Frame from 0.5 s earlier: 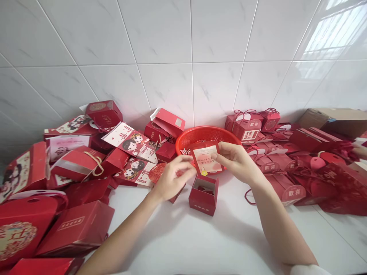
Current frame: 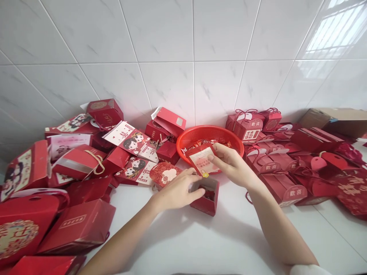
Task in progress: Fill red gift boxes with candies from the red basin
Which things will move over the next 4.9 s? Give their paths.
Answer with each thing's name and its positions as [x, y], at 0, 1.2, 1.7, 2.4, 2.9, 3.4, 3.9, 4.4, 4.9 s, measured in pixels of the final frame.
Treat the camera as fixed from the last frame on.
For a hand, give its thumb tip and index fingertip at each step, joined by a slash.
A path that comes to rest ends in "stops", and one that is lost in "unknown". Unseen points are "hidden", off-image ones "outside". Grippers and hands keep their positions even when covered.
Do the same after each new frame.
red gift box with small gold lettering: [205, 197] [203, 200] [202, 202] [204, 199] [208, 198] [206, 196] [208, 197] [209, 201] [214, 207]
pink and red snack packet with yellow tag: [205, 161] [209, 187] [207, 191] [207, 193] [207, 193] [207, 193] hidden hidden hidden
left hand: [203, 189]/[208, 182] [201, 211]/[200, 166] [198, 211]/[200, 166] [203, 209]/[199, 168] [204, 200]/[204, 180] [197, 190]/[199, 189] [206, 195]/[204, 180] [203, 194]/[206, 193] [208, 187]/[209, 190]
right hand: [208, 155]/[218, 161] [215, 181]/[207, 180] [209, 185]/[205, 187] [219, 193]/[214, 187] [221, 191]/[215, 184] [228, 188]/[222, 182] [217, 194]/[211, 188] [212, 193]/[212, 190] [206, 206]/[212, 193]

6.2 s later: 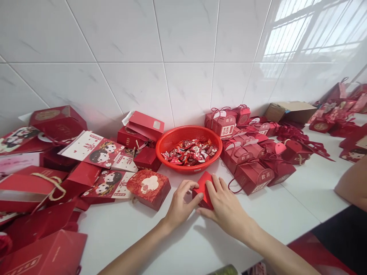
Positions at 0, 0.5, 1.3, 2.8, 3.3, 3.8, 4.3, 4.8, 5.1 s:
red gift box with small gold lettering: [205, 191] [224, 207] [240, 114] [317, 160] hidden hidden hidden hidden hidden
red gift box with round gold emblem and cord handle: [147, 158] [147, 158] [147, 158] [147, 158] [147, 158] [147, 158] [147, 159] [152, 158] [157, 158]
left hand: [202, 193]/[200, 190] [194, 196]/[198, 189] [202, 202]/[206, 206] [205, 203]/[207, 210] [205, 203]/[208, 211] [195, 195]/[200, 198] [152, 164]/[141, 149] unknown
right hand: [199, 211]/[204, 191] [221, 209]/[211, 184] [233, 115]/[239, 112] [308, 150]/[319, 147] unknown

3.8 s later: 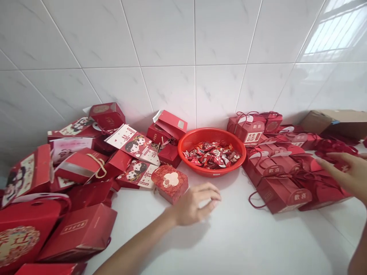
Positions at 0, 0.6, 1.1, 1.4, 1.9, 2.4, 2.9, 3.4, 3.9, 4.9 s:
red gift box with round gold emblem and cord handle: [169, 155] [170, 154] [177, 155] [185, 155] [216, 193] [228, 238] [212, 207] [213, 203] [215, 209] [208, 209]
left hand: [216, 199]/[221, 202] [174, 159]/[165, 144] unknown
right hand: [312, 157]/[315, 156] [212, 169]/[205, 161] [206, 167]/[199, 158] [203, 164]/[201, 134] [214, 193]/[204, 167] [207, 193]/[205, 185] [213, 184]/[212, 187] [213, 187]/[217, 193] [227, 188]/[223, 186] [209, 215]/[218, 200]

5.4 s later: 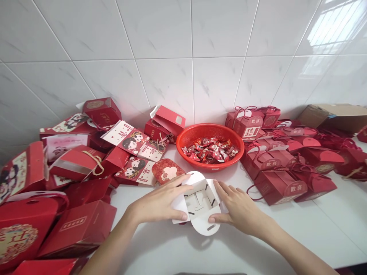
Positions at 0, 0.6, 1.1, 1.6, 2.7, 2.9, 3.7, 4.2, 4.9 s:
red gift box with round gold emblem and cord handle: [200, 204] [207, 191] stops
handful of wrapped candies: hidden hidden hidden hidden [215, 139] [214, 139] [224, 137] stops
left hand: [187, 219]/[197, 190] [200, 203]/[203, 177] [201, 156]/[203, 155] [209, 165]/[213, 149] [201, 138]/[205, 134] [209, 138]/[210, 135] [200, 138]/[202, 139] [212, 153]/[212, 145] [204, 142]/[206, 138]
right hand: [208, 221]/[210, 184] [219, 191]/[220, 171] [214, 158]/[211, 148] [219, 143]/[218, 142] [214, 139]/[213, 139] [212, 141]/[213, 140] [221, 137]/[223, 133] [224, 134]/[227, 134] [222, 135]/[224, 134]

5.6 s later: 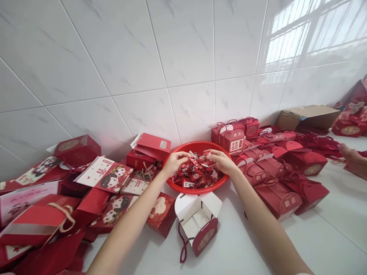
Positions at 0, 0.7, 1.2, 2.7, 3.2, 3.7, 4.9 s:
handful of wrapped candies: [206, 157] [200, 161] [202, 164] [212, 155] [212, 155] [208, 156] [204, 158]
left hand: [190, 158]/[191, 158] [195, 163]/[195, 162] [195, 166]/[199, 165] [202, 171]/[207, 164] [192, 165]/[197, 155] [192, 165]/[195, 150] [199, 169]/[202, 176]
right hand: [205, 157]/[206, 155] [203, 163]/[204, 161] [201, 168]/[202, 167] [209, 152]/[211, 153] [208, 153]/[210, 154] [206, 155]/[209, 155] [205, 157]/[208, 154]

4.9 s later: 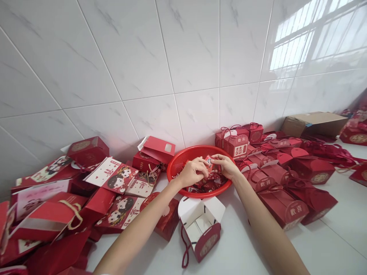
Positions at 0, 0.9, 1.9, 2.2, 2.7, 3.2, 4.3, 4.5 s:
left hand: [203, 173]/[206, 180] [209, 171]/[212, 167] [196, 175]/[197, 166] [196, 173]/[194, 170] [195, 161]/[194, 162] [203, 167]/[203, 159] [205, 157]/[203, 155] [207, 158]/[204, 157]
right hand: [210, 161]/[212, 158] [215, 157]/[213, 153] [211, 158]/[211, 157] [211, 158]/[211, 157] [211, 158]/[211, 157] [210, 157]/[208, 157] [205, 167]/[206, 162] [206, 167]/[207, 162]

